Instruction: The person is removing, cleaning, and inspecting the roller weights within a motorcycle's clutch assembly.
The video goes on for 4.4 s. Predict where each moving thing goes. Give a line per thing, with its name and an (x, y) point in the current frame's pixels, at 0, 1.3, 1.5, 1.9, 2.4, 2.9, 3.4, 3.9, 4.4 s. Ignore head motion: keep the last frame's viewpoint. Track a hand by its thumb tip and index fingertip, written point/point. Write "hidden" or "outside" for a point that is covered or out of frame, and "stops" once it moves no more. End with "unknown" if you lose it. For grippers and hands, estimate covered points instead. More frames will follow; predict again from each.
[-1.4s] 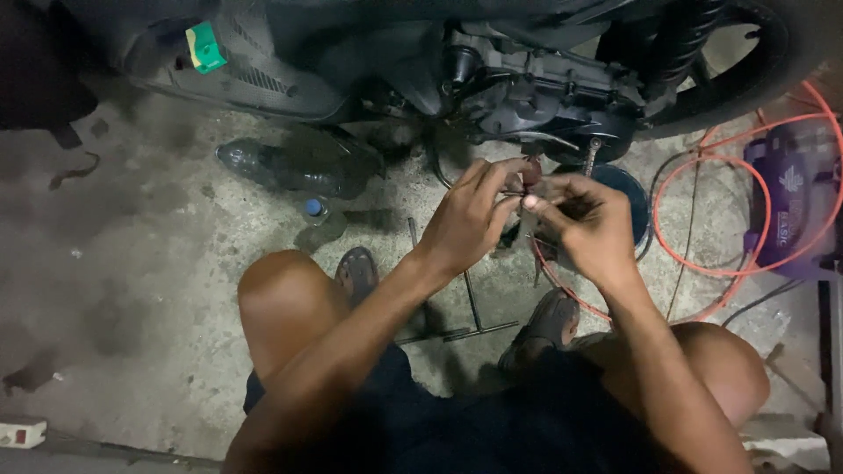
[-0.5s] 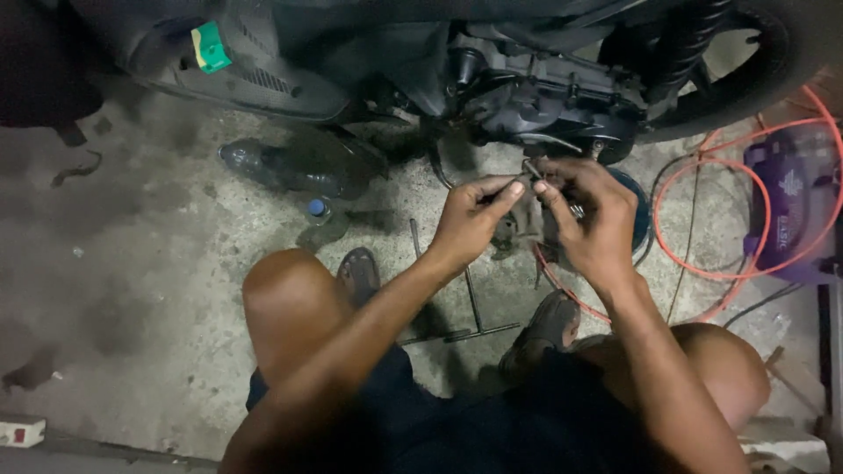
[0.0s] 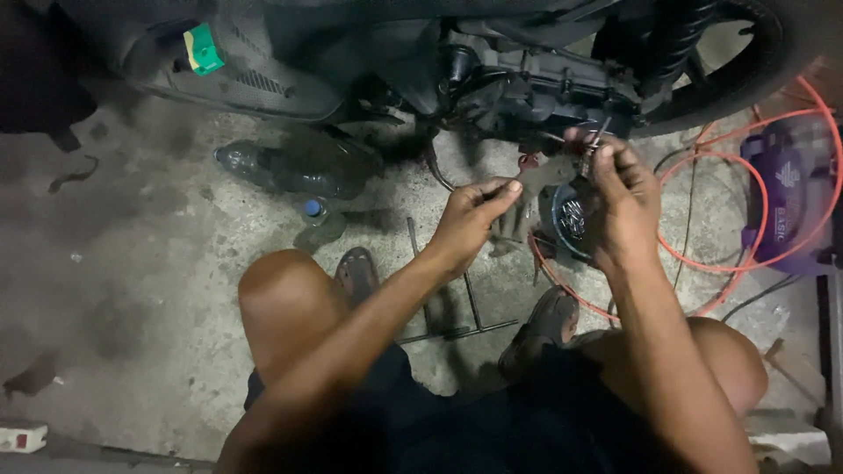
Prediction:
small metal bolt: (598, 134) (530, 180) (553, 152) (593, 127) (568, 107) hidden hidden hidden hidden
dirty grey rag: (510, 230) (524, 193) (523, 189) (518, 225) (499, 237) stops
left hand: (518, 184)/(528, 190) (508, 174)/(512, 179) (509, 185)/(510, 185) (527, 235)/(513, 215) (491, 277)/(479, 254) (495, 271)/(482, 258) stops
right hand: (606, 148)/(588, 138) (547, 187)/(541, 186) (571, 169)/(565, 166) (592, 142)/(605, 137) (584, 127)/(584, 119) (575, 120)/(578, 117) (579, 118)/(584, 119) (582, 112)/(590, 116) (565, 105)/(588, 117)

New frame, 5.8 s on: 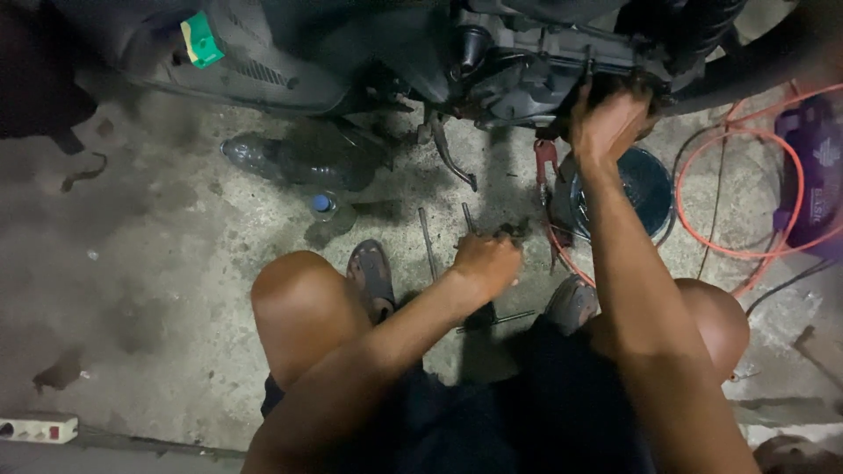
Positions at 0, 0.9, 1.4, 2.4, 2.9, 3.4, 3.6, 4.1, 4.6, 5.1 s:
right hand: (589, 85)/(613, 92) (584, 85)/(612, 76) (587, 83)/(614, 93) (586, 80)/(608, 87) (585, 81)/(611, 86) (583, 83)/(613, 82) (585, 84)/(607, 83) stops

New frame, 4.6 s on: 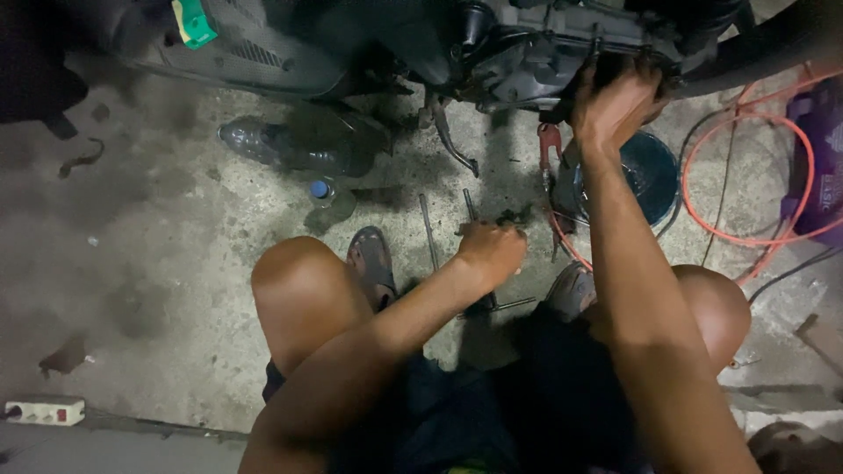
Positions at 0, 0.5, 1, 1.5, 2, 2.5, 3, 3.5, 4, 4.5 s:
right hand: (591, 64)/(618, 60) (592, 66)/(619, 61) (594, 63)/(620, 70) (596, 62)/(616, 73) (597, 65)/(621, 73) (593, 66)/(617, 73) (593, 70)/(627, 63) (600, 66)/(634, 61) (604, 67)/(626, 70) (598, 67)/(615, 82)

